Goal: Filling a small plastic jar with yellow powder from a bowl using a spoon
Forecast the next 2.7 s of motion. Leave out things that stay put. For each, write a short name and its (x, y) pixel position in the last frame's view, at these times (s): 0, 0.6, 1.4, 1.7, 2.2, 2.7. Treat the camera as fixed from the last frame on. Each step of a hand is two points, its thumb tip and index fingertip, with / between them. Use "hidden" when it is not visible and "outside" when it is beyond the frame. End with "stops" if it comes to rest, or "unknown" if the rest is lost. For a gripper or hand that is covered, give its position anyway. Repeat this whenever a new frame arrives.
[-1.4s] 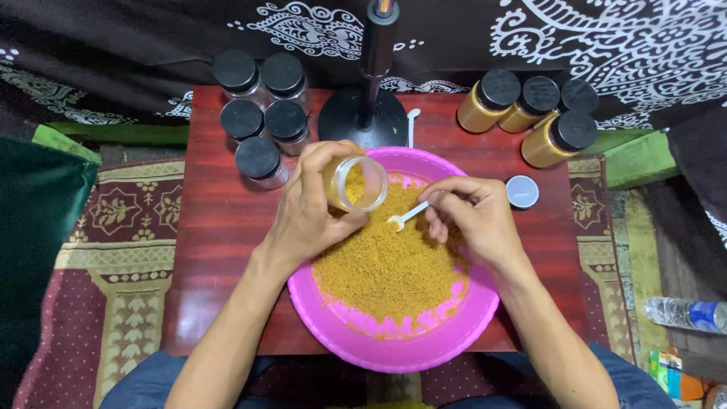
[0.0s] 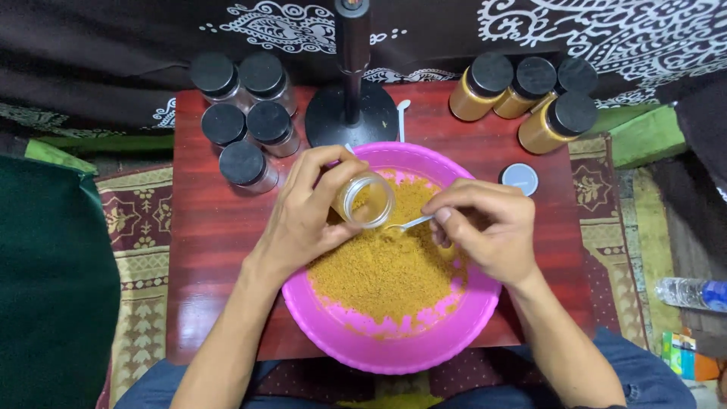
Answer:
small white plastic spoon: (412, 223) (419, 217) (438, 211) (402, 199) (430, 206) (435, 211)
left hand: (379, 212)/(369, 164) (378, 206)/(369, 158) (371, 212)/(369, 161) (379, 213)/(376, 158) (380, 205)/(349, 155) (382, 210)/(370, 163)
right hand: (436, 206)/(428, 214) (437, 203)/(423, 204) (471, 186)/(457, 186) (436, 218)/(427, 211) (447, 195)/(433, 192) (448, 187)/(437, 189)

